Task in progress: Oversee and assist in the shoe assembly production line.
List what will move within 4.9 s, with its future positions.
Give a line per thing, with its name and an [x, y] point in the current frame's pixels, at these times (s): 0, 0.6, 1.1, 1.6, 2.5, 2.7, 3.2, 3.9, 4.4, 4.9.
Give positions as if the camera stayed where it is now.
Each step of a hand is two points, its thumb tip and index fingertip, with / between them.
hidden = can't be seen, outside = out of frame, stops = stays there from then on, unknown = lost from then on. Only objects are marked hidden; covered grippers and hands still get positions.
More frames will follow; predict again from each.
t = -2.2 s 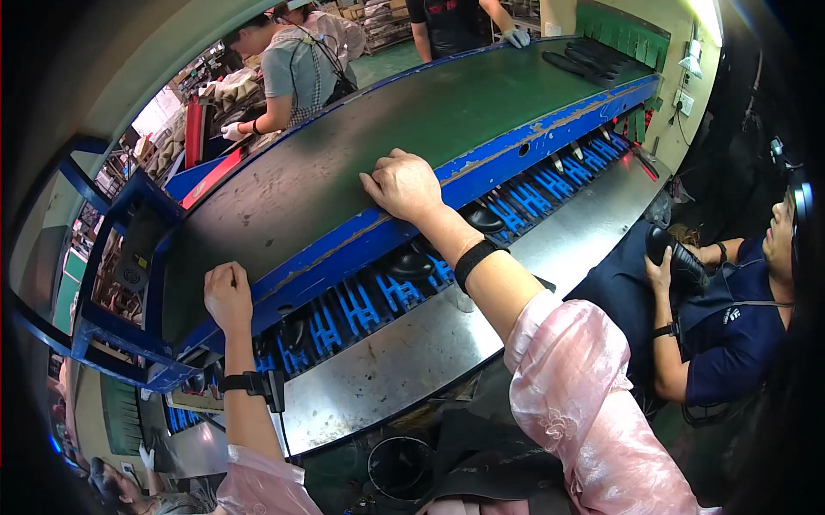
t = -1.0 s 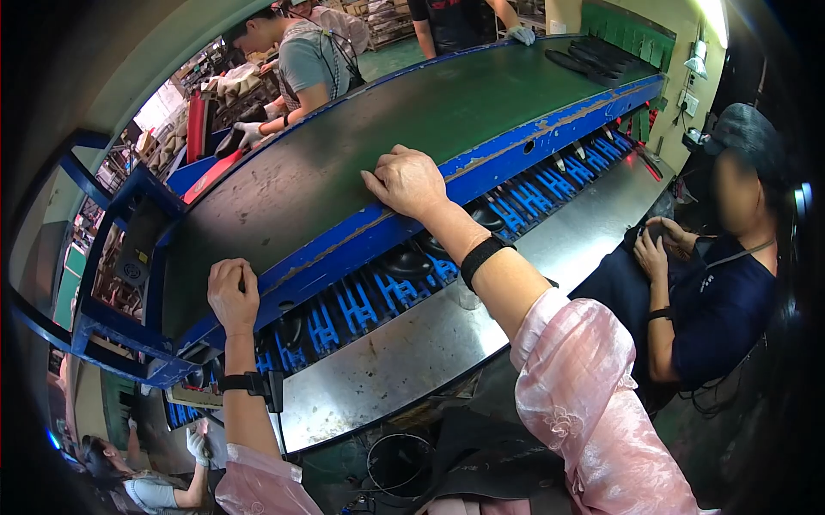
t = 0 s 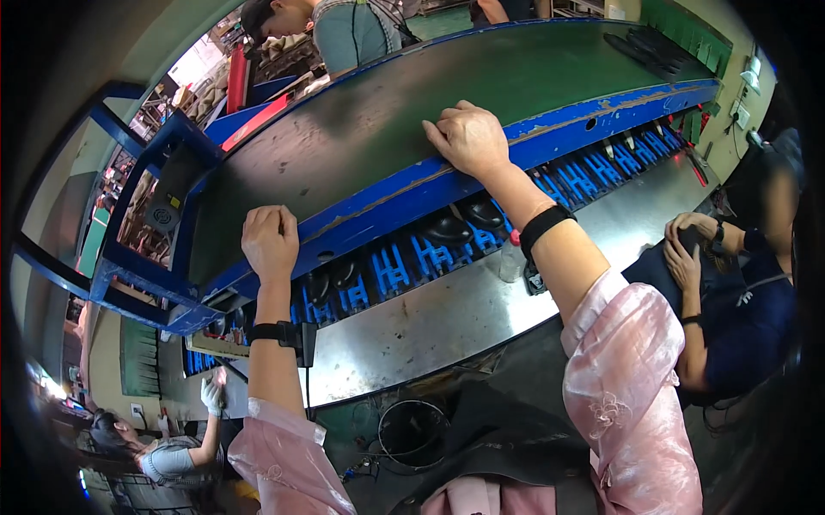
left hand: [283, 209]/[283, 216] [282, 211]/[281, 217] [278, 212]/[278, 215] [266, 212]/[266, 213] [277, 213]/[278, 215] [276, 213]/[276, 217] [275, 211]/[275, 216] [283, 215]/[283, 218] stops
right hand: [426, 127]/[446, 137] [425, 127]/[445, 137] [423, 129]/[443, 138] [413, 130]/[429, 138] [421, 130]/[442, 141] [417, 134]/[435, 140] [416, 129]/[435, 142] [424, 141]/[439, 144] [423, 137]/[441, 144] [421, 145]/[441, 148]

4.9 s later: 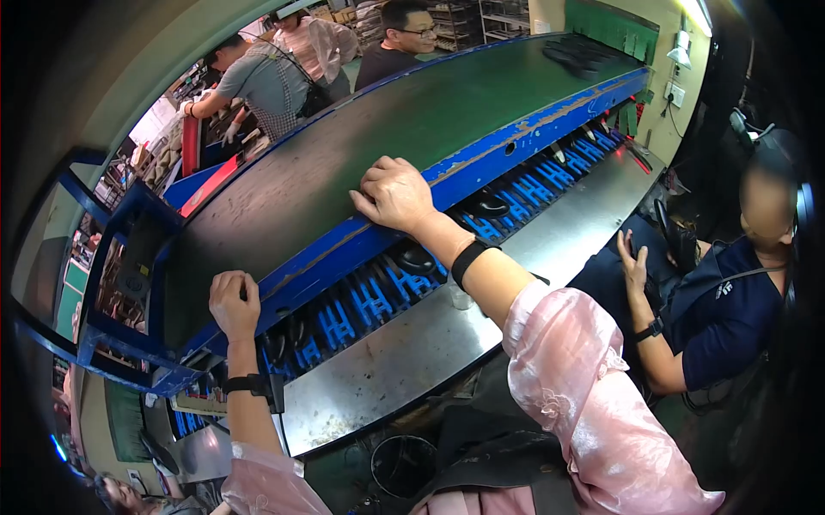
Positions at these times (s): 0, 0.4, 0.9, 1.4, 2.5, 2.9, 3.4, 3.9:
right hand: [353, 198]/[373, 197] [353, 194]/[371, 195] [368, 187]/[379, 190] [369, 185]/[382, 191] [361, 193]/[374, 196] [355, 194]/[372, 196] stops

